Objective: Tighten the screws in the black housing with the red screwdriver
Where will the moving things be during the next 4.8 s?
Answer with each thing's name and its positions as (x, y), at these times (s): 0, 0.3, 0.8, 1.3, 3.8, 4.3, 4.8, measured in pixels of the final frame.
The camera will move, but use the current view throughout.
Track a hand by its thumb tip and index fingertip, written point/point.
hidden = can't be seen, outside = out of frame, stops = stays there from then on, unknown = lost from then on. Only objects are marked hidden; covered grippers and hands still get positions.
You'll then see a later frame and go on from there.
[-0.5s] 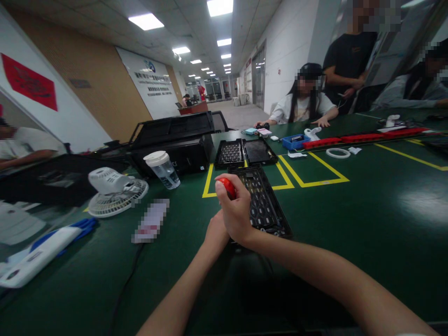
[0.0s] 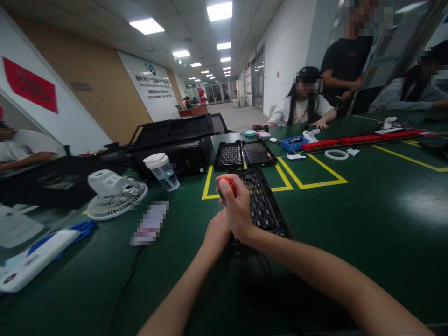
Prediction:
red and black screwdriver: (229, 190) (225, 199) (225, 197) (228, 196) (224, 194) (228, 198) (227, 204)
right hand: (224, 181)/(217, 182) (222, 181)/(214, 187) (222, 179)/(216, 184) (224, 181)/(223, 194) (213, 186)/(210, 190) (229, 175)/(215, 181) (227, 184)/(217, 190)

